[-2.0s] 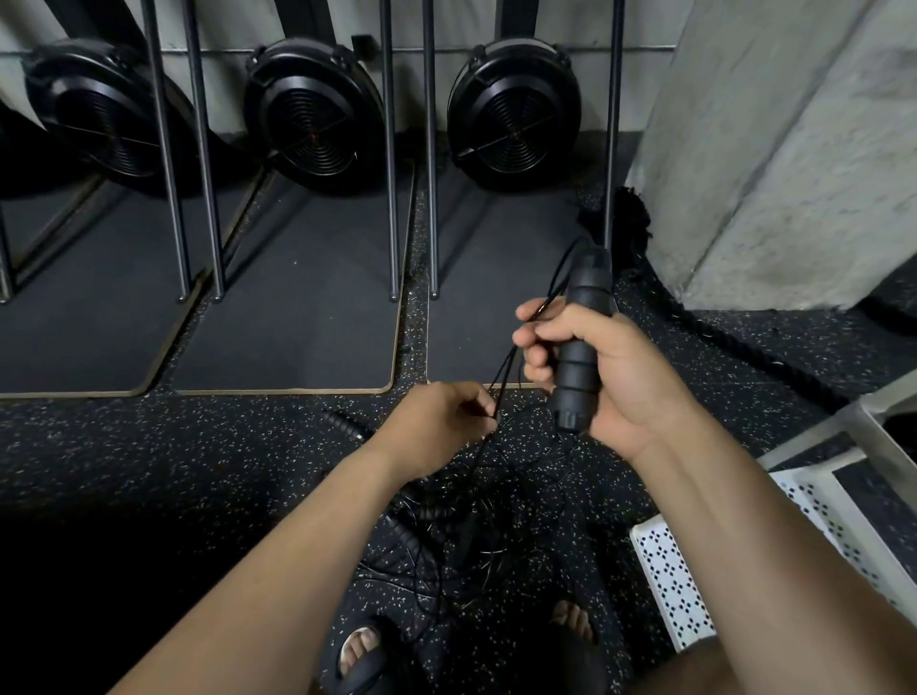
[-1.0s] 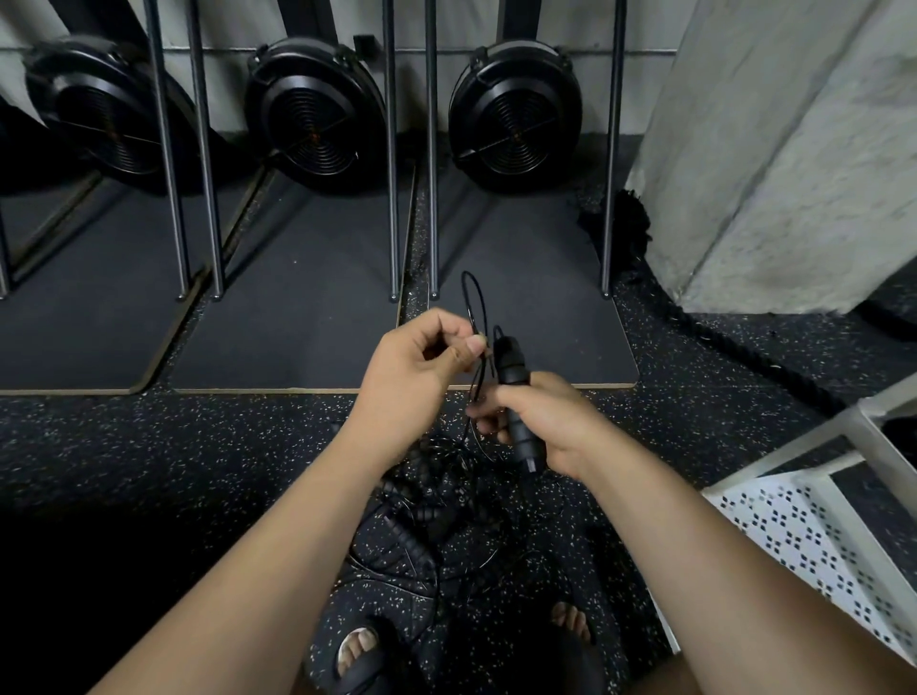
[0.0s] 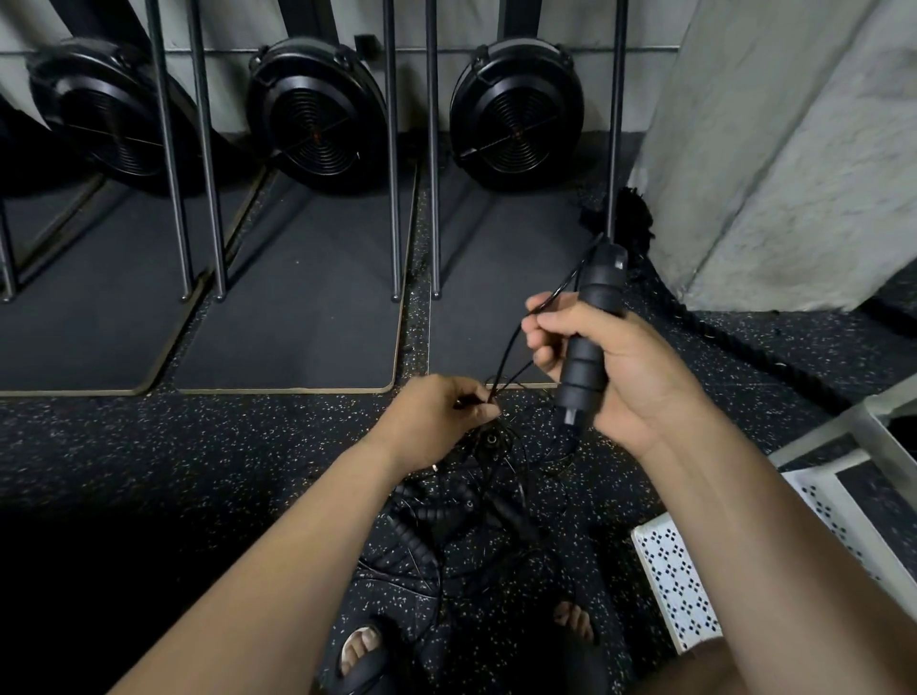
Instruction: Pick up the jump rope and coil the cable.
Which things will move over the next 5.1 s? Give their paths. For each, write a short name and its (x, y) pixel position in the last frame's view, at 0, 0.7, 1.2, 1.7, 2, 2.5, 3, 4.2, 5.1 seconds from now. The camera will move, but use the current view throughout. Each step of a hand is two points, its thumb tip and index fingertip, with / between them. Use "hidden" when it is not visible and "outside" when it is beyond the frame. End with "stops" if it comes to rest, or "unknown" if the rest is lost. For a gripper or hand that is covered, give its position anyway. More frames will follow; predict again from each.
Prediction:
black jump rope with foam handles: (587, 341) (544, 372) (551, 351) (577, 336) (591, 331) (621, 317) (632, 310) (548, 382) (556, 377)
left hand: (495, 407)/(488, 417) (502, 390)/(500, 390) (506, 401)/(515, 392) (497, 385)/(481, 389) (509, 384)/(493, 405) (466, 384)/(465, 367) (467, 450)/(477, 420) (487, 367)/(483, 387) (527, 406)/(516, 416)
right hand: (538, 324)/(532, 312) (500, 370)/(507, 364) (504, 341)/(512, 337) (534, 314)/(538, 316) (548, 307)/(552, 304) (579, 293)/(587, 290) (588, 282)/(597, 284) (503, 376)/(505, 367) (538, 328)/(545, 328)

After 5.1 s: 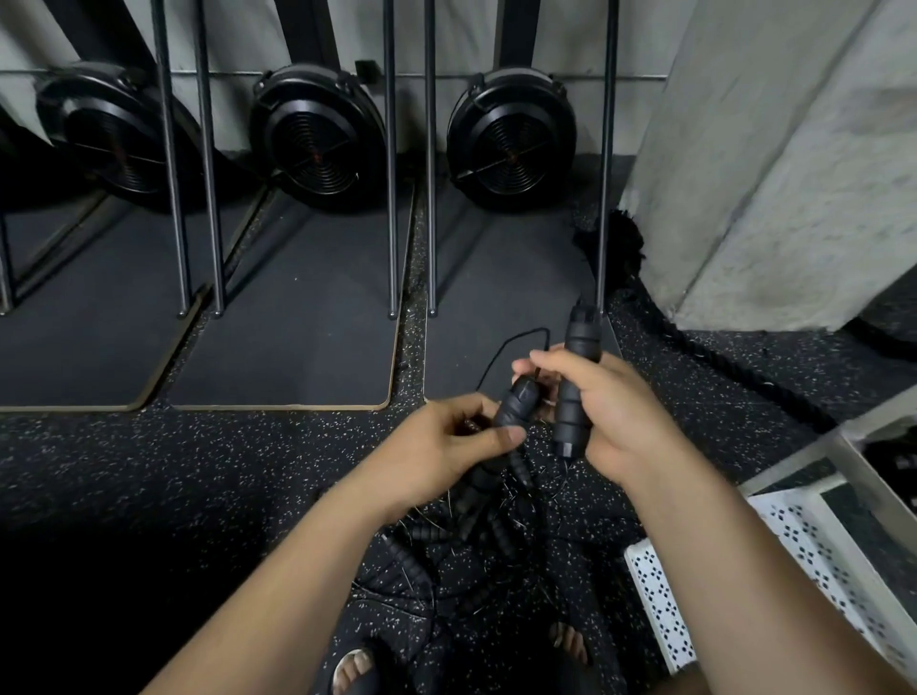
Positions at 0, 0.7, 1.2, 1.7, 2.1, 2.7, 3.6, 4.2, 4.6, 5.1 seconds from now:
black jump rope with foam handles: (549, 401) (501, 387) (488, 379) (470, 395) (478, 380) (598, 319) (559, 346) (501, 490) (505, 389) (534, 392)
left hand: (521, 430)/(511, 439) (476, 359)/(476, 363) (473, 354)/(480, 360) (405, 315)/(407, 328) (443, 338)/(465, 373) (493, 369)/(502, 381) (467, 350)/(495, 363) (500, 396)/(500, 374) (482, 384)/(492, 421) (504, 395)/(497, 349)
right hand: (531, 354)/(538, 353) (526, 346)/(522, 330) (489, 350)/(500, 319) (459, 471)/(450, 395) (473, 473)/(452, 373) (556, 367)/(584, 314) (533, 409)/(522, 375) (545, 547)/(516, 501) (520, 472)/(485, 420) (529, 444)/(545, 399)

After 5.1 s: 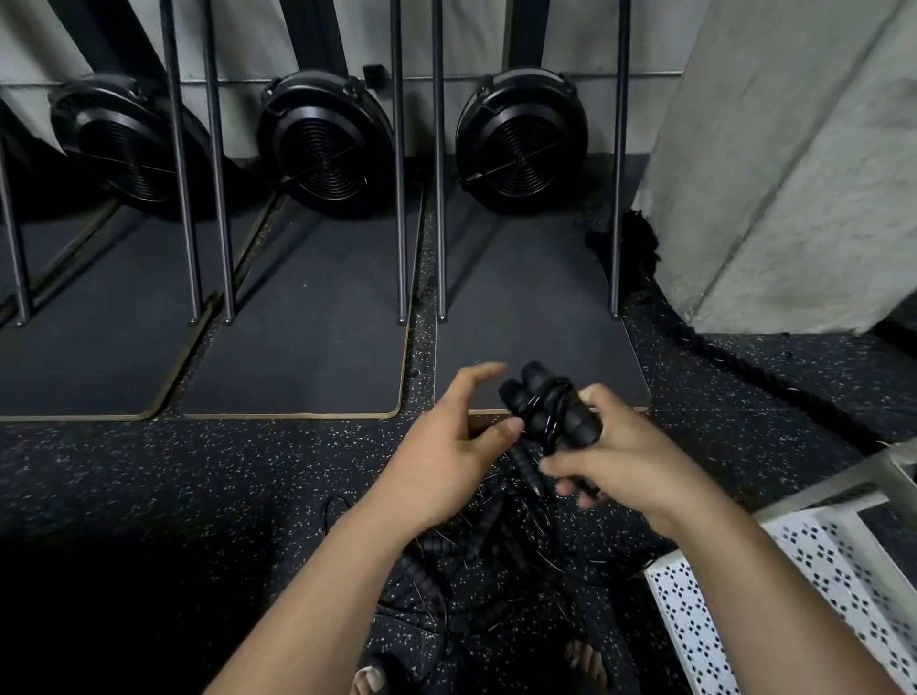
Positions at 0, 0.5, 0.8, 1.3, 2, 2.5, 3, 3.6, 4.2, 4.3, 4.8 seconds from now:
black jump rope with foam handles: (550, 413) (488, 558) (526, 380) (545, 405) (484, 496) (567, 346) (513, 518) (494, 430) (568, 392) (550, 408) (480, 545)
left hand: (519, 417)/(511, 368) (518, 408)/(526, 397) (494, 393)/(498, 420) (514, 439)/(520, 374) (494, 402)/(497, 410) (508, 404)/(499, 356) (535, 446)/(531, 420) (487, 428)/(477, 452) (518, 440)/(512, 448) (513, 440)/(509, 446) (522, 442)/(522, 430)
right hand: (545, 467)/(562, 419) (554, 610)/(489, 539) (533, 454)/(523, 401) (536, 455)/(569, 414) (544, 559)/(498, 475) (547, 393)/(591, 360) (539, 565)/(521, 494) (540, 491)/(506, 432) (564, 416)/(594, 400) (553, 437)/(581, 418) (547, 544)/(491, 492)

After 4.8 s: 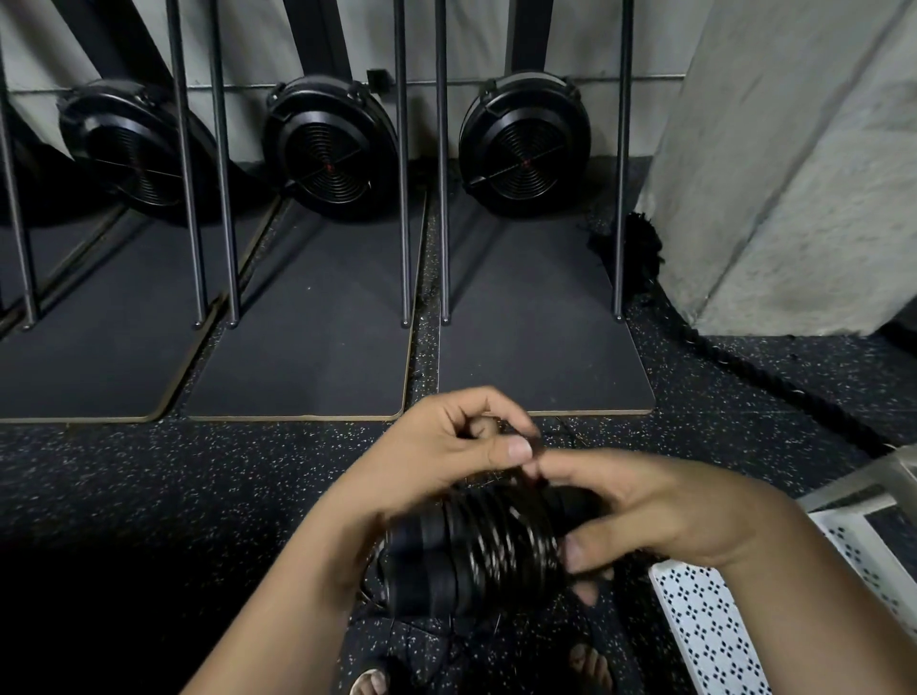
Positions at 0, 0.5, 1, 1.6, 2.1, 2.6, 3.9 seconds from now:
black jump rope with foam handles: (487, 547) (532, 347) (533, 391) (582, 358) (515, 398) (520, 410) (481, 400)
left hand: (529, 444)/(528, 432) (531, 403)/(541, 426) (513, 452)/(536, 466) (518, 416)/(539, 432) (463, 412)/(487, 410) (473, 381)/(492, 379) (461, 345)/(472, 363)
right hand: (554, 546)/(498, 494) (573, 376)/(538, 377) (540, 467)/(538, 412) (547, 398)/(563, 367) (498, 445)/(506, 396) (501, 454)/(500, 424) (486, 424)/(483, 419)

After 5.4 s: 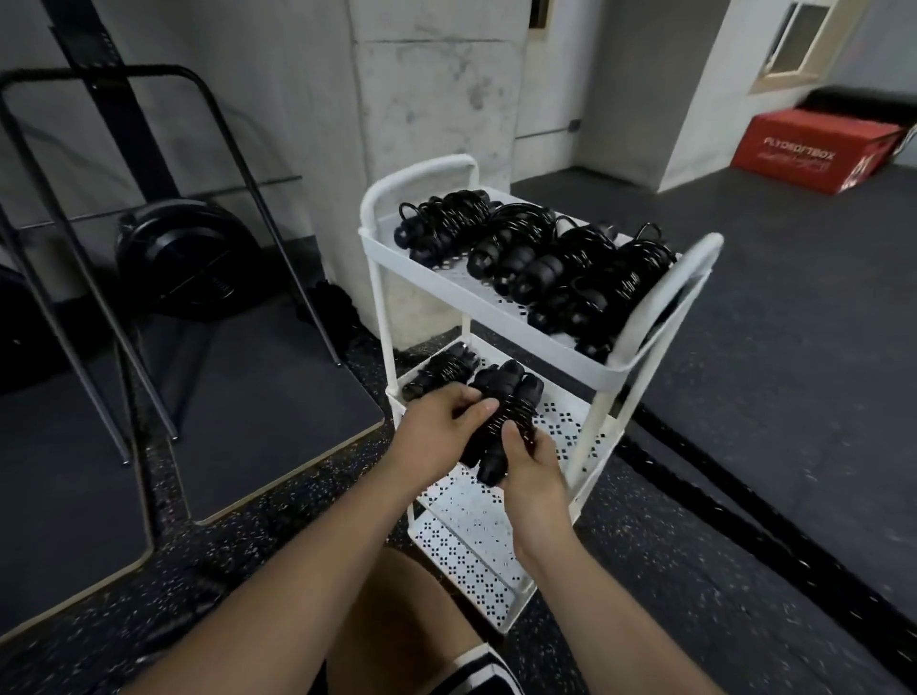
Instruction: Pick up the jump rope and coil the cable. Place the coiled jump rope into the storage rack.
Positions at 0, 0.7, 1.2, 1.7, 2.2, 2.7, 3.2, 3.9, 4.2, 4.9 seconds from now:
black jump rope with foam handles: hidden hidden hidden hidden hidden (306, 577) (302, 588) (300, 535) (260, 511) (164, 377)
left hand: (492, 402)/(485, 400) (477, 419)/(489, 388) (475, 432)/(482, 403) (311, 482)/(322, 475) (285, 582)/(294, 575) (310, 588)/(293, 593) (312, 594)/(291, 597) (282, 567)/(268, 542) (249, 536)/(249, 541) (159, 533)/(181, 543)
right hand: (517, 420)/(513, 427) (518, 414)/(530, 430) (522, 430)/(551, 428) (404, 470)/(400, 441) (343, 557)/(340, 559) (321, 575)/(324, 573) (294, 581)/(304, 580) (282, 535)/(294, 542) (239, 508)/(253, 515) (97, 385)/(116, 388)

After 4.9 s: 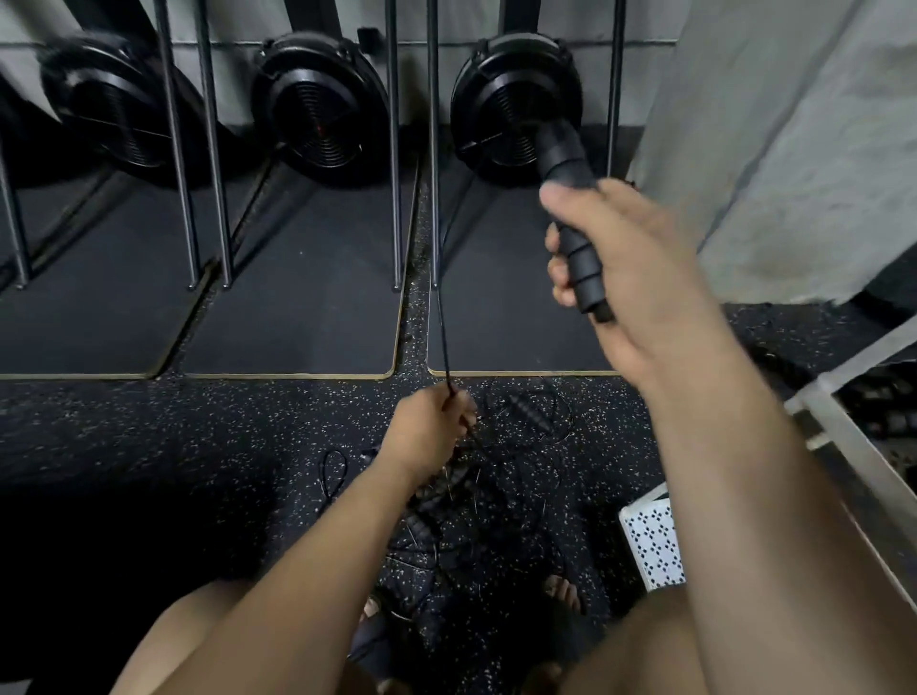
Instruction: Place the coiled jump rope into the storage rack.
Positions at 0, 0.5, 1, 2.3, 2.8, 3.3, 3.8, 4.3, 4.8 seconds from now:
black jump rope with foam handles: (573, 222) (490, 365) (485, 375) (511, 383) (507, 374) (581, 321) (559, 352) (488, 391) (517, 360)
left hand: (458, 393)/(472, 416) (439, 298)/(452, 317) (412, 277)/(429, 296) (460, 320)/(467, 333) (430, 288)/(439, 321) (514, 419)/(519, 422) (481, 388)/(490, 394) (470, 317)/(464, 324) (451, 350)/(471, 352)
right hand: (544, 196)/(554, 212) (476, 382)/(465, 359) (469, 400)/(469, 393) (490, 406)/(484, 386) (482, 387)/(488, 377) (541, 299)/(551, 293) (523, 351)/(525, 337) (464, 409)/(458, 396) (490, 361)/(496, 356)

